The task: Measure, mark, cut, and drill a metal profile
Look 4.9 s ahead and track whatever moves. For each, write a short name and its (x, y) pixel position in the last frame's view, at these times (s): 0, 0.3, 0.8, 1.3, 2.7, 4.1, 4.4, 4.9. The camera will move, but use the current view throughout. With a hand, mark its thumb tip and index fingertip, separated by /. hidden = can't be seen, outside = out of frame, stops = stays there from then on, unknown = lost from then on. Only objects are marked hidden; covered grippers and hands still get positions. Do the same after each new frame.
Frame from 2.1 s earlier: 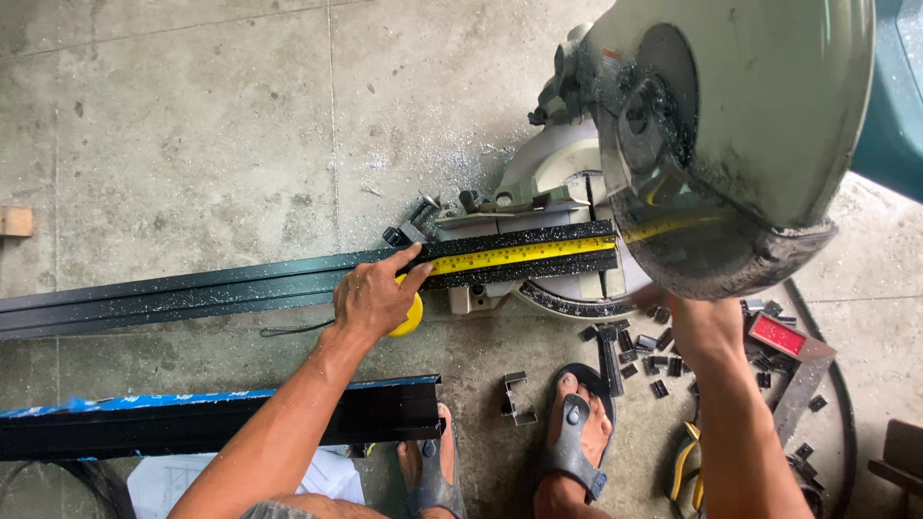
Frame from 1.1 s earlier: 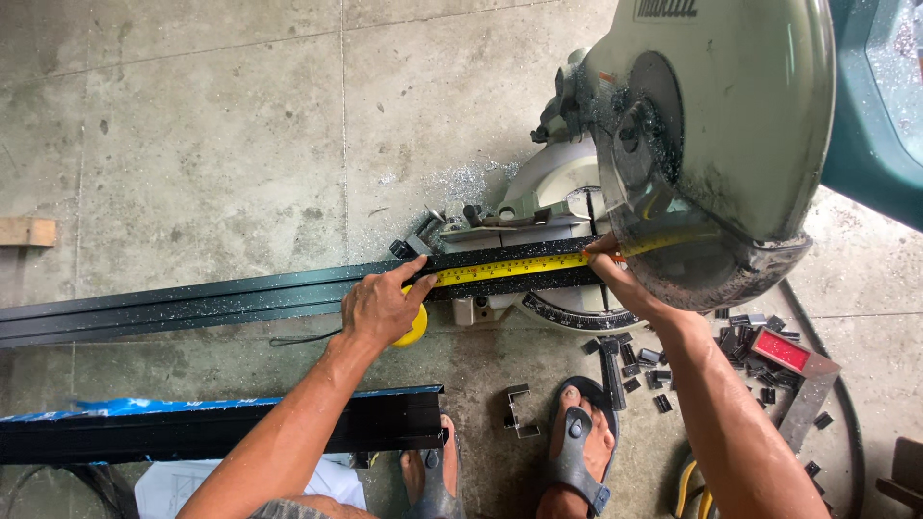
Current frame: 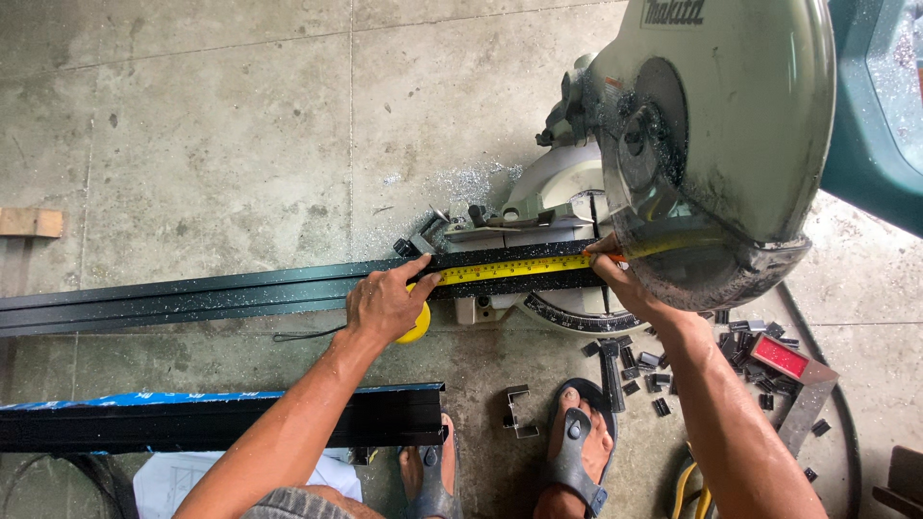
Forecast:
long black metal profile: (298, 290) (299, 288) (288, 299) (357, 310) (309, 290) (266, 294) stops
yellow tape measure: (412, 320) (413, 318) (408, 320) (533, 375) (485, 435) stops
orange pencil: (611, 258) (612, 258) (686, 350) (605, 437) (496, 446) stops
miter saw with teal handle: (699, 166) (699, 166) (699, 166) (699, 166) (699, 166) (689, 222) (685, 221) (683, 217)
left hand: (433, 283)/(427, 265) (434, 283)/(427, 263) (438, 291)/(429, 261) (570, 351)/(560, 319) (474, 297)/(446, 245) stops
right hand: (585, 259)/(586, 253) (588, 259)/(586, 252) (641, 290)/(629, 283) (542, 429)/(532, 400) (561, 453)/(521, 420) (806, 353)/outside (796, 356)/outside (793, 350)/outside

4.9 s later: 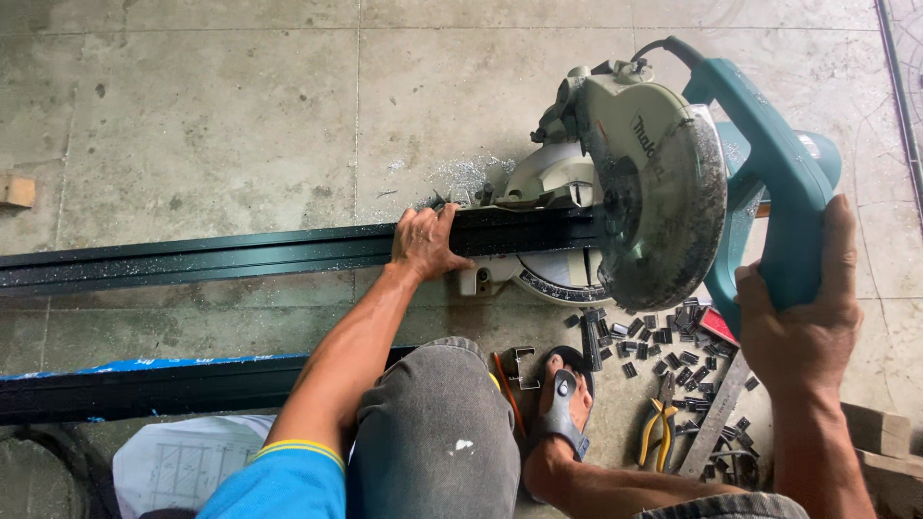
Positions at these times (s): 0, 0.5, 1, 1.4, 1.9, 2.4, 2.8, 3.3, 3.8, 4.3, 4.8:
right hand: (751, 280)/(847, 209) (747, 283)/(839, 212) (746, 282)/(839, 215) (744, 286)/(838, 217) (744, 286)/(840, 220) (747, 286)/(833, 223) (744, 287)/(831, 228) (740, 289)/(831, 232) stops

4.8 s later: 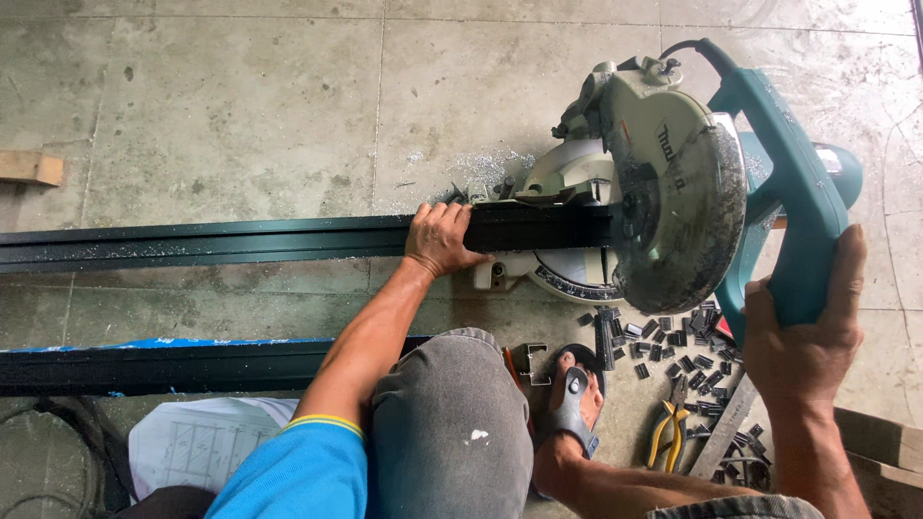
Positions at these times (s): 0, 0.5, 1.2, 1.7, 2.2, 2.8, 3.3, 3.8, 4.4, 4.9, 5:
long black metal profile: (310, 239) (311, 238) (318, 238) (320, 237) (321, 238) (320, 237) (318, 237) (316, 237) (331, 236) (377, 251) (388, 253)
miter saw with teal handle: (687, 198) (691, 191) (697, 188) (696, 192) (694, 196) (691, 199) (687, 200) (686, 200) (735, 160) (761, 187) (784, 178)
left hand: (500, 266)/(468, 216) (499, 267)/(467, 216) (481, 265)/(471, 211) (480, 264)/(471, 211) (484, 265)/(472, 209) (484, 263)/(472, 209) (485, 265)/(472, 209) (484, 265)/(473, 207) (486, 264)/(471, 210) (485, 279)/(464, 231) (485, 288)/(465, 238)
right hand: (763, 295)/(861, 239) (773, 284)/(879, 216) (785, 276)/(897, 197) (779, 284)/(886, 209) (772, 284)/(878, 218) (770, 292)/(873, 228) (767, 296)/(865, 236) (763, 295)/(861, 238) (851, 192)/outside outside outside

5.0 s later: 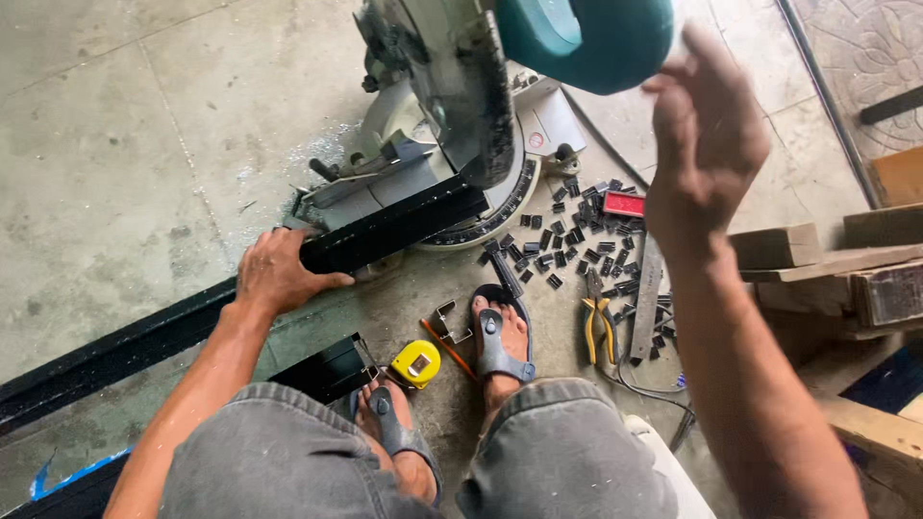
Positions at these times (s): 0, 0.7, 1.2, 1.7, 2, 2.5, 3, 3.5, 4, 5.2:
long black metal profile: (228, 300) (224, 330) (216, 346) (220, 349) (207, 342) (210, 341) (212, 350) (221, 356) (206, 343) (211, 355)
yellow-handled pliers: (598, 319) (588, 305) (522, 274) (521, 265) (516, 251) (517, 238) (519, 251) (528, 262) (564, 289) (505, 263)
left hand: (351, 285)/(313, 244) (368, 301)/(328, 283) (368, 295)/(328, 302) (372, 305)/(333, 303) (350, 303)/(329, 299) (361, 293)/(322, 289) (361, 297)/(321, 293) (367, 315)/(331, 309) (354, 292)/(321, 296) (370, 296)/(326, 301)
right hand: (668, 104)/(675, 78) (591, 320)/(588, 322) (521, 322)/(529, 311) (515, 309)/(517, 302) (519, 302)/(514, 285) (515, 290)/(514, 278) (518, 295)/(517, 282) (519, 313)/(526, 311) (551, 324)/(547, 308) (509, 320)/(499, 301)

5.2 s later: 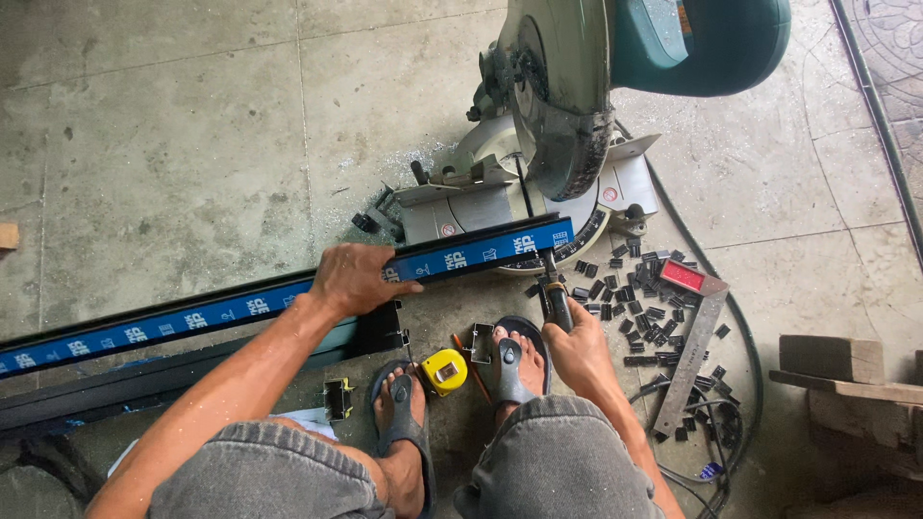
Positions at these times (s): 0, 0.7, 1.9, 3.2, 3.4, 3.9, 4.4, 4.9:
long black metal profile: (284, 298) (288, 294) (289, 305) (265, 277) (269, 266) (296, 259) stops
yellow-handled pliers: (555, 296) (565, 290) (563, 294) (601, 343) stops
short black profile offcut: (477, 343) (477, 343) (477, 343) (477, 343) (479, 331) (520, 241) (512, 238) (500, 226)
left hand: (428, 290)/(387, 284) (429, 299)/(394, 284) (426, 298)/(389, 290) (389, 233)/(369, 240) (440, 268)/(422, 221) (503, 274)/(507, 200) (501, 258)/(502, 216) (510, 265)/(499, 204)
right hand: (546, 349)/(540, 329) (554, 344)/(551, 329) (555, 340)/(554, 331) (475, 375)/(476, 324) (483, 359)/(482, 309) (535, 216)/(535, 243) (529, 224)/(521, 251) (504, 224)/(515, 244)

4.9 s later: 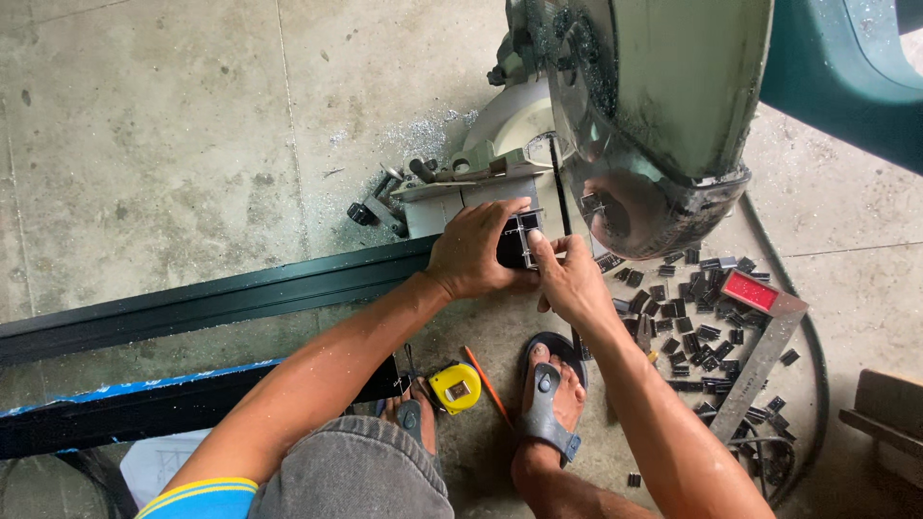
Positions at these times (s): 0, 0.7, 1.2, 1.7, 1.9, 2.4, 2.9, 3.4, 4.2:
long black metal profile: (264, 293) (264, 294) (275, 296) (298, 295) (307, 292) (302, 295) (267, 291) (256, 291) (257, 291)
orange pencil: (489, 385) (480, 371) (476, 363) (472, 356) (472, 356) (506, 368) (552, 383) (550, 335) (540, 313)
left hand: (538, 290)/(528, 210) (524, 279)/(526, 214) (528, 279)/(526, 210) (532, 278)/(527, 213) (533, 277)/(529, 215) (533, 277)/(527, 215) (529, 279)/(522, 216) (524, 284)/(522, 214) (514, 282)/(521, 214)
right hand: (533, 241)/(546, 259) (489, 386)/(486, 374) (492, 380)/(487, 360) (487, 372)/(487, 357) (484, 372)/(489, 354) (488, 368)/(490, 346) (525, 356)/(527, 329) (517, 299)/(518, 298) (517, 286)/(515, 288)

